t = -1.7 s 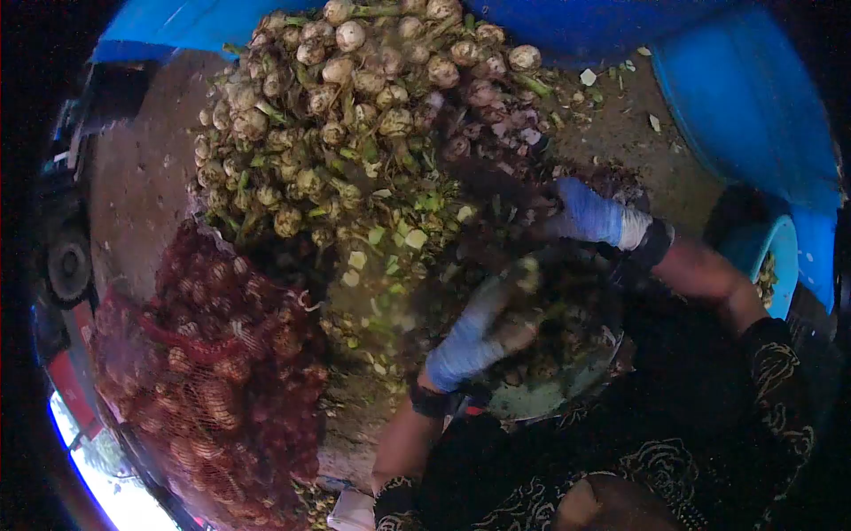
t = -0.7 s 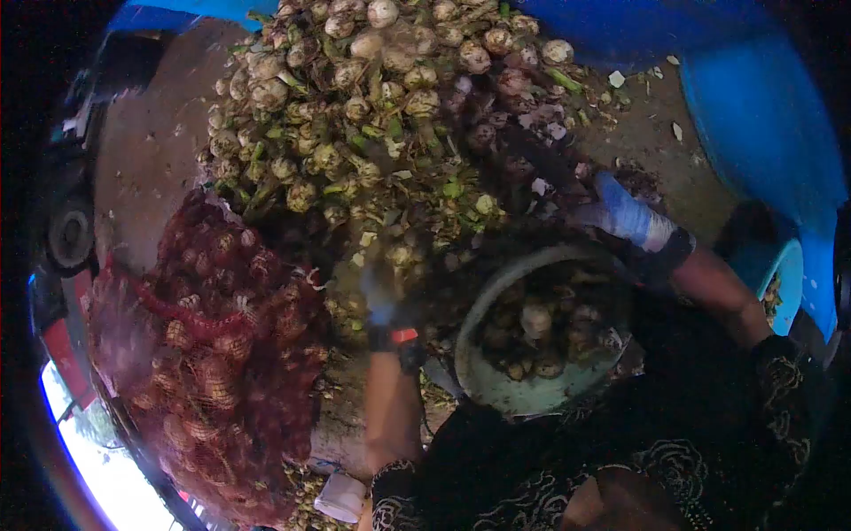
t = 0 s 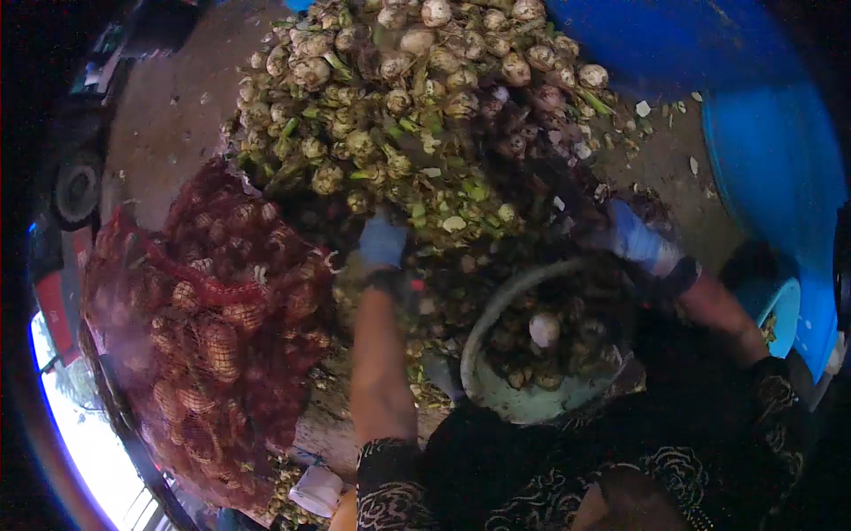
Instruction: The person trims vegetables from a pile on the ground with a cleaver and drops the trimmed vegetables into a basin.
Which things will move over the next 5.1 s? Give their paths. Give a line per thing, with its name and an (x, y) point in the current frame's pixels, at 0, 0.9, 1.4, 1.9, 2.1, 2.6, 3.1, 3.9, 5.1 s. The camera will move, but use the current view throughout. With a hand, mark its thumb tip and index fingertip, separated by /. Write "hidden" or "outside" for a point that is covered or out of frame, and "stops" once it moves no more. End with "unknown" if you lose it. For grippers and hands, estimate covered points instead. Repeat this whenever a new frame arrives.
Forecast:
cleaver with red handle: (569, 196) (573, 214) (681, 202) (789, 275) (829, 322) (727, 324) (650, 192) (680, 286) (703, 201)
left hand: (401, 221)/(381, 204) (423, 247)/(407, 227) (361, 300)/(360, 287) (456, 284)/(452, 265) (401, 353)/(402, 342) (373, 467)/(378, 454) outside outside/(374, 529) (323, 407)/(329, 400)
right hand: (591, 217)/(579, 212) (592, 249)/(581, 213) (676, 239)/(677, 215) (762, 314)/(761, 310) (799, 355)/(798, 340) (689, 370)/(676, 376) (653, 240)/(653, 248) (670, 315)/(669, 319) (731, 234)/(732, 212)

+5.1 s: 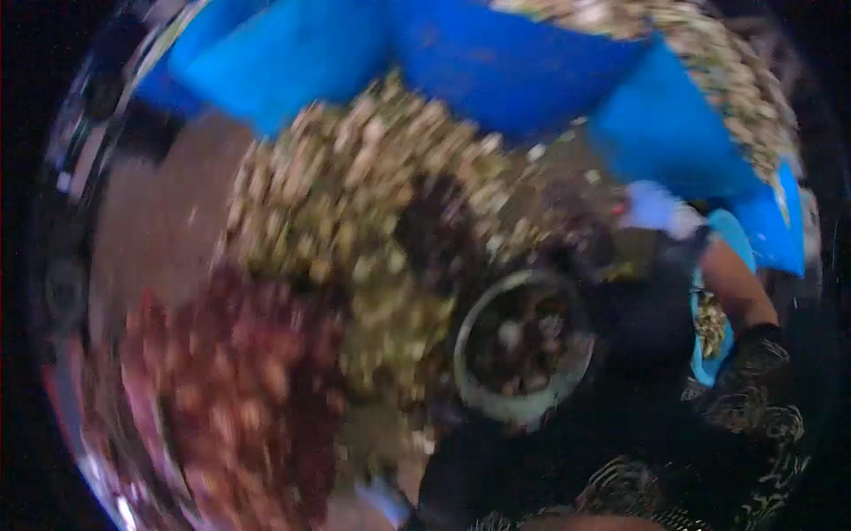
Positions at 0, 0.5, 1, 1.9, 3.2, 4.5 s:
cleaver with red handle: (596, 212) (677, 277) (684, 366) (600, 270) (540, 278) (582, 319)
white plastic bucket: (593, 501) (593, 501) (593, 501) (593, 501) (588, 472) outside
left hand: (369, 446)/(372, 440) (500, 292)/(498, 285) (668, 304)/(664, 290) outside (592, 512)/(582, 522) outside
right hand: (623, 223)/(621, 209) (687, 319)/(689, 309) (679, 399)/(680, 389) (598, 278)/(588, 258) (540, 264)/(518, 245) (598, 323)/(579, 304)

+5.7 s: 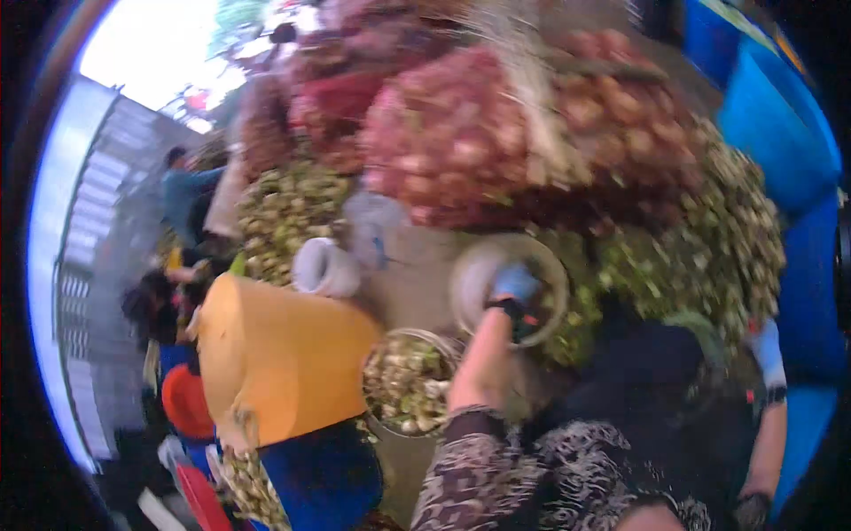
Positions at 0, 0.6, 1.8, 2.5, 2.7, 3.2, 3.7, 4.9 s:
cleaver with red handle: hidden hidden hidden hidden hidden hidden (826, 294) (719, 369)
white plastic bucket: (508, 289) (497, 310) stops
dark rectangular sharpening stone: hidden (523, 315) (477, 322) (221, 370) (254, 370) (166, 388) (471, 255) (705, 380)
left hand: (531, 281)/(527, 275) (535, 294)/(534, 280) (457, 318)/(451, 308) (197, 347)/(193, 349) (238, 345)/(235, 346) (157, 392)/(158, 389) (348, 333)/(375, 287) (678, 389)/(690, 366)
right hand: (745, 331)/(755, 314) (738, 332)/(747, 315) (740, 321)/(749, 318) (741, 303)/(743, 302) (748, 298)/(749, 290) (751, 274)/(753, 263) (798, 377)/(813, 336) (690, 421)/(695, 411)

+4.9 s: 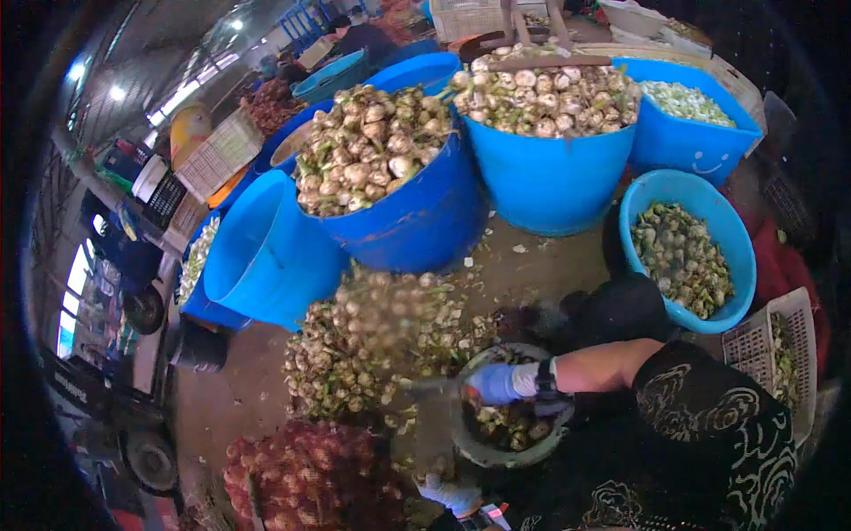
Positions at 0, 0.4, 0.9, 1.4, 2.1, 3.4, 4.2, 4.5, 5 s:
cleaver with red handle: (436, 388) (438, 431) (453, 404) (451, 391) (462, 436) (463, 423) (462, 416) (462, 409) (462, 421)
dark rectangular sharpening stone: (432, 431) (440, 425) (432, 433) (438, 437) (428, 433) (429, 451) (432, 448) stops
left hand: (438, 464)/(424, 450) (435, 463)/(425, 450) (434, 464)/(417, 456) (440, 463)/(424, 454) (434, 468)/(416, 460) (432, 464)/(416, 463) (436, 469)/(423, 463) stops
right hand: (486, 396)/(478, 391) (489, 418)/(489, 415) (498, 409)/(493, 404) (493, 402)/(491, 395) (492, 428)/(485, 420) (468, 431)/(464, 428) (480, 420)/(481, 421) (486, 411)/(484, 412) (486, 429)/(489, 421)

